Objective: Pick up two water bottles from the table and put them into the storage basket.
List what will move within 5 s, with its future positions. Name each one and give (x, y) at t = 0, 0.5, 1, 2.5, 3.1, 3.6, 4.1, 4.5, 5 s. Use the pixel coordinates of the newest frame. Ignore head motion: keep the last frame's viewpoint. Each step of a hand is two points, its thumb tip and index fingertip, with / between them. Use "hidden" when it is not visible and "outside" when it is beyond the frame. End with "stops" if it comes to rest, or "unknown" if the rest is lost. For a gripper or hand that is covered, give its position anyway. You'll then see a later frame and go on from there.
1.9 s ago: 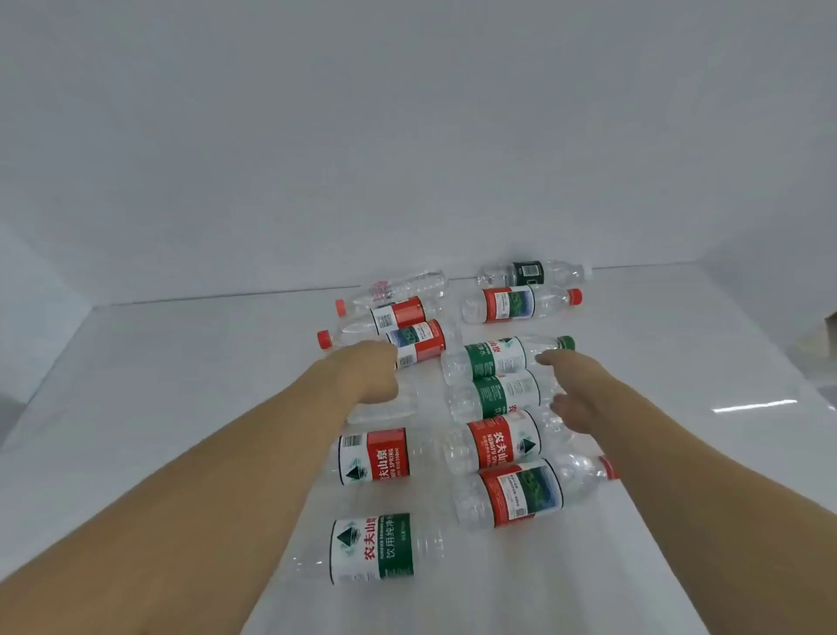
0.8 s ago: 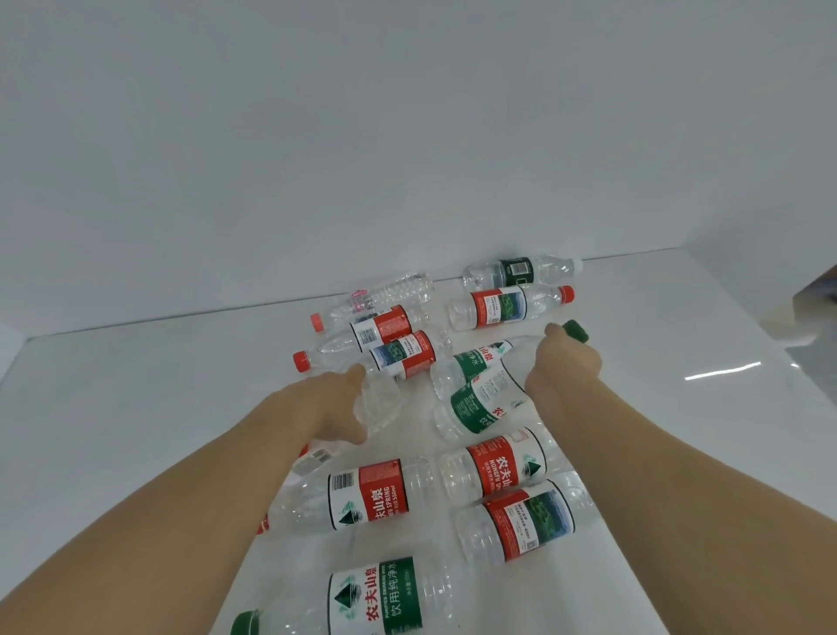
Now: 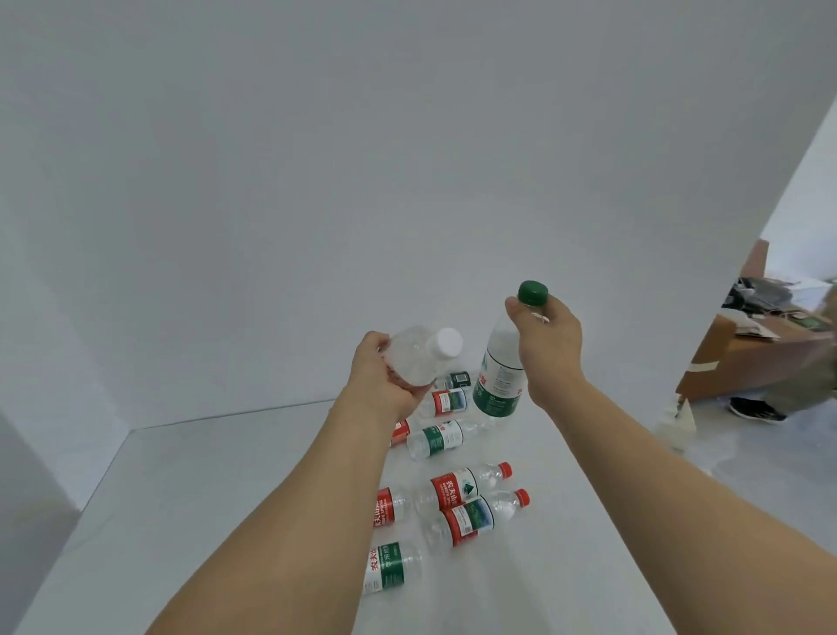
clear bottle with white cap: (418, 356) (228, 393) outside hidden hidden hidden hidden hidden hidden
green-capped water bottle: (506, 359) (336, 410) outside hidden hidden hidden hidden hidden hidden
left hand: (404, 335)/(413, 344) (244, 365)/(251, 373) outside unknown
right hand: (513, 295)/(516, 293) (337, 314)/(347, 307) outside unknown

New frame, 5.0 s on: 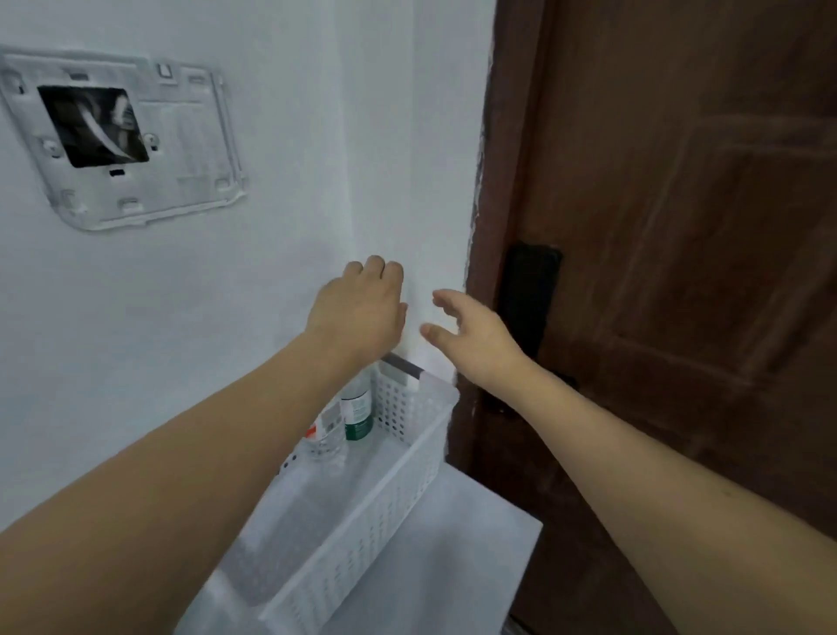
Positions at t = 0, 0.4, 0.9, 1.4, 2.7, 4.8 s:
left hand: (403, 300)/(386, 277) (797, 337)/(772, 284) unknown
right hand: (420, 323)/(433, 288) outside unknown

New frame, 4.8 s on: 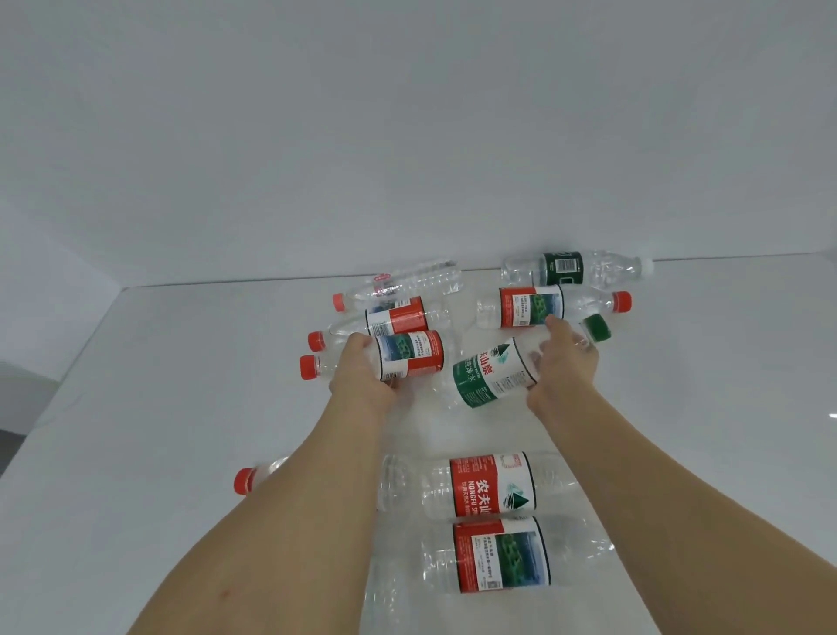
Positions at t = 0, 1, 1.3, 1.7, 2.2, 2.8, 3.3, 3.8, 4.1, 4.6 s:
red-capped water bottle: (390, 356) hidden hidden hidden hidden hidden hidden outside outside outside
green-capped water bottle: (514, 365) hidden hidden hidden hidden hidden outside outside outside outside

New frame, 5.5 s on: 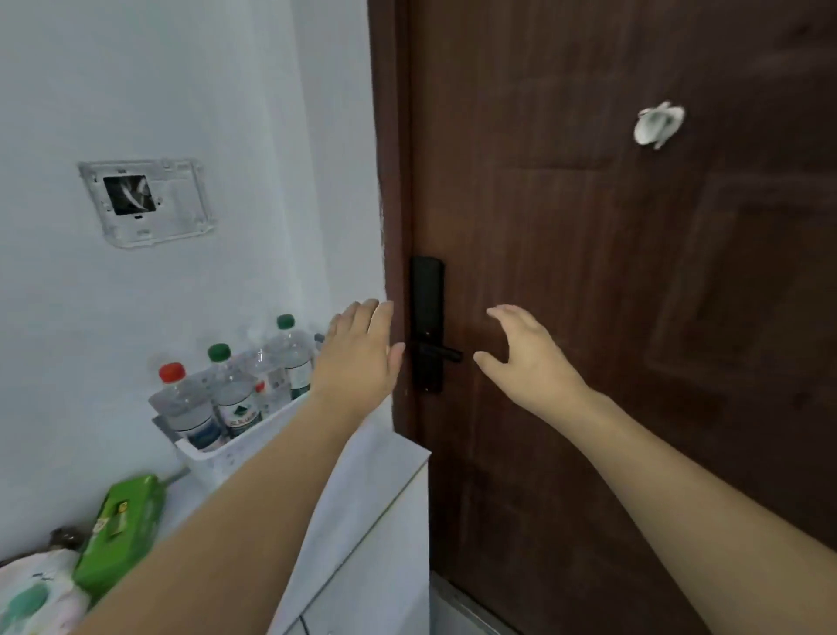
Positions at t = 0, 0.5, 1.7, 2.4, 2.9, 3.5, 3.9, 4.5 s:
left hand: (398, 341)/(385, 304) outside/(795, 364) unknown
right hand: (477, 348)/(489, 304) outside unknown

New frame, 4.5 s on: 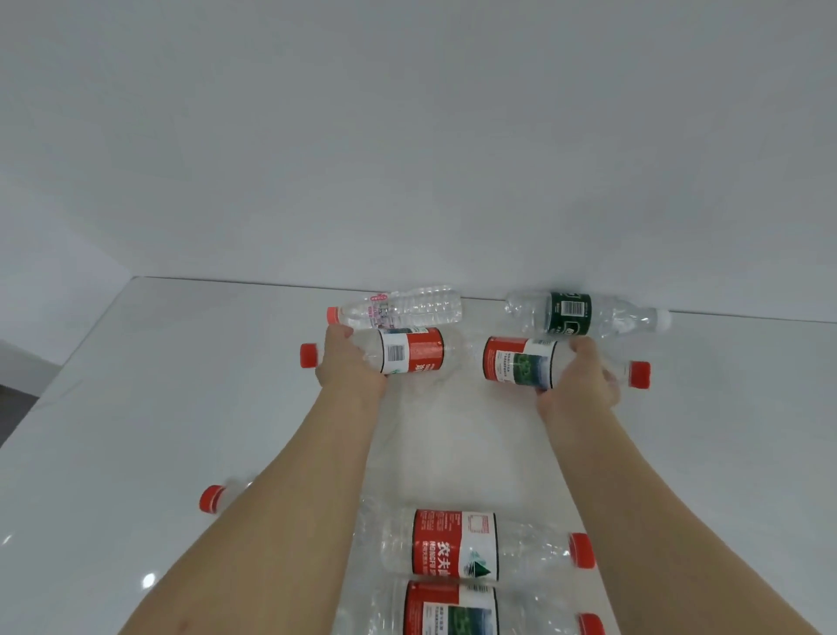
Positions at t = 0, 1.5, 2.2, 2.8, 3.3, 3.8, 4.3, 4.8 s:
red-capped water bottle: (388, 351) hidden outside outside outside outside outside outside
red-capped water bottle: (547, 364) outside outside outside outside outside outside outside

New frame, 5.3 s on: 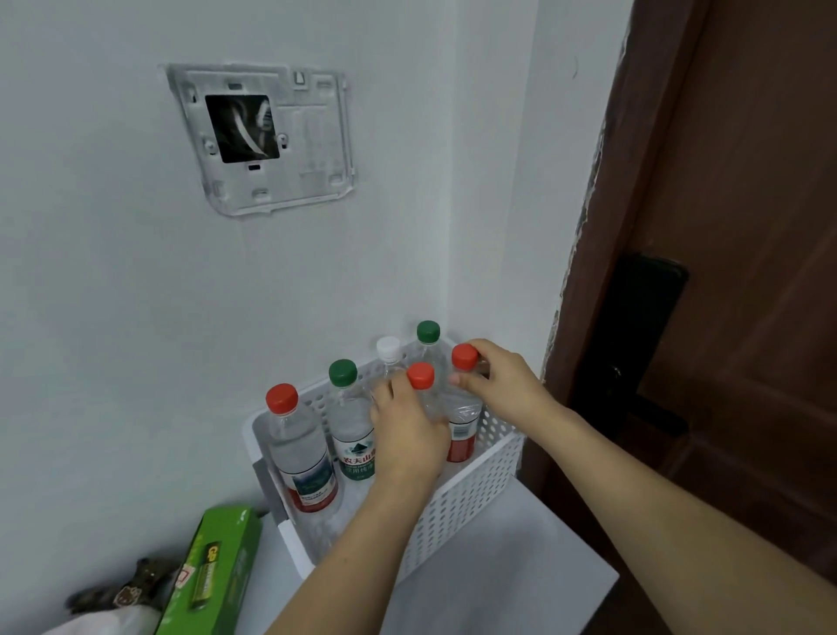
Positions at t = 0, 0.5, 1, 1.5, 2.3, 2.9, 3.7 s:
red-capped water bottle: (426, 426) (444, 462) (477, 528) (477, 528) hidden hidden hidden
left hand: (437, 418)/(411, 374) (442, 408)/(410, 344) outside unknown
right hand: (448, 376)/(454, 358) (533, 409)/(551, 358) outside unknown

